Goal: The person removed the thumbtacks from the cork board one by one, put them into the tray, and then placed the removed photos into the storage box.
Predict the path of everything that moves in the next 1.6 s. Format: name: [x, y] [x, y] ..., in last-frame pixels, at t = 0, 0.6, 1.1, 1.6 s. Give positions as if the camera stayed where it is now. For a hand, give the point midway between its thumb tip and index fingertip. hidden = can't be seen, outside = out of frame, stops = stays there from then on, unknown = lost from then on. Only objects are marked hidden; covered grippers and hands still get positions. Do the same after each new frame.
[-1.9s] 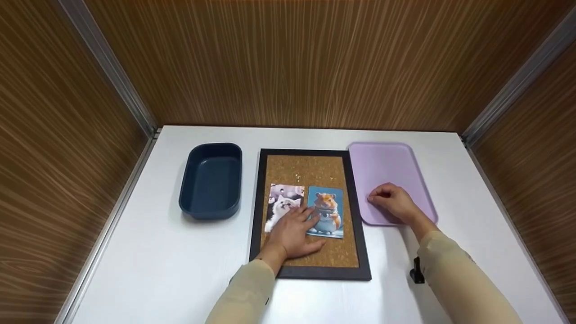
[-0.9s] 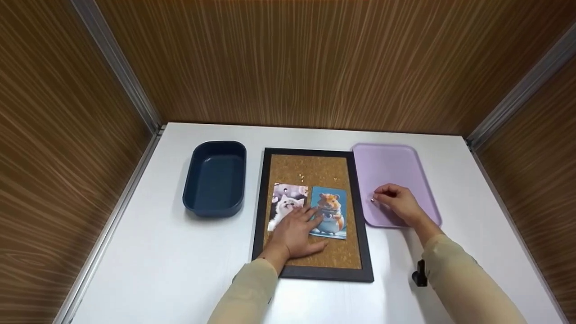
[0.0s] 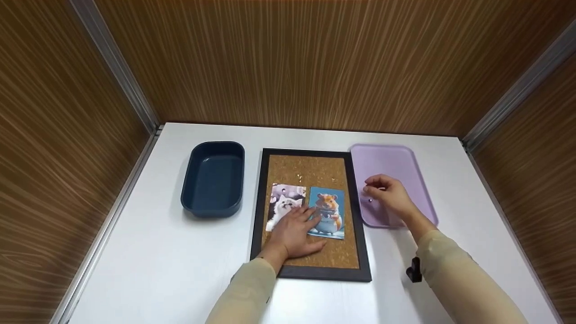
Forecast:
right hand: [371, 184] [352, 184] [341, 185] [337, 186]

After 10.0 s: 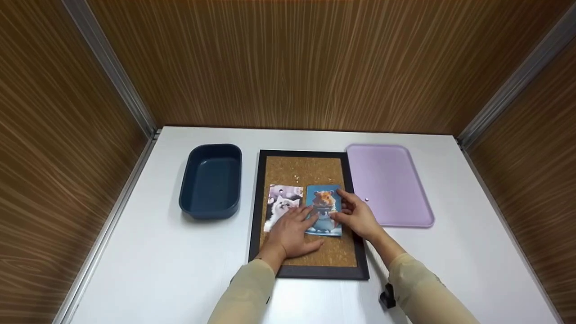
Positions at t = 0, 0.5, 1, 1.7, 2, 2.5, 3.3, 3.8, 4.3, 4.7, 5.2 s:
blue hamster photo: [323, 211] [325, 209] [325, 208] [326, 207] [325, 207] [326, 204] [328, 196] [324, 192] [320, 190] [316, 189] [311, 186]
left hand: [326, 224] [326, 224] [326, 225] [326, 225] [327, 225] [327, 224] [316, 201] [282, 189] [238, 185] [218, 190] [208, 196]
right hand: [340, 200] [341, 199] [341, 198] [342, 197] [342, 197] [343, 194] [346, 188] [343, 184] [339, 184] [336, 182] [330, 181]

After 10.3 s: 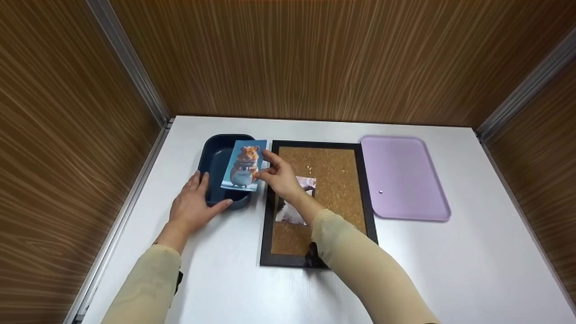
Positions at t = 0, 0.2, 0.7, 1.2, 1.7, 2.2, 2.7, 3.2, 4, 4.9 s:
blue hamster photo: [244, 165] [243, 166] [242, 165] [238, 164] [233, 167] [229, 170] [225, 172] [224, 175] [227, 175] [228, 180]
right hand: [265, 160] [263, 160] [261, 160] [257, 159] [249, 161] [244, 164] [239, 166] [237, 169] [239, 166] [257, 158]

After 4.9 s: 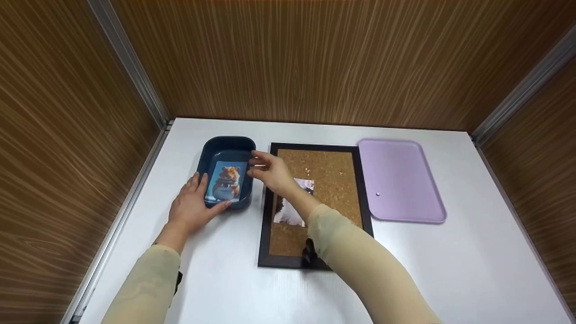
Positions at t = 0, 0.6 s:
right hand: [256, 160] [282, 155]

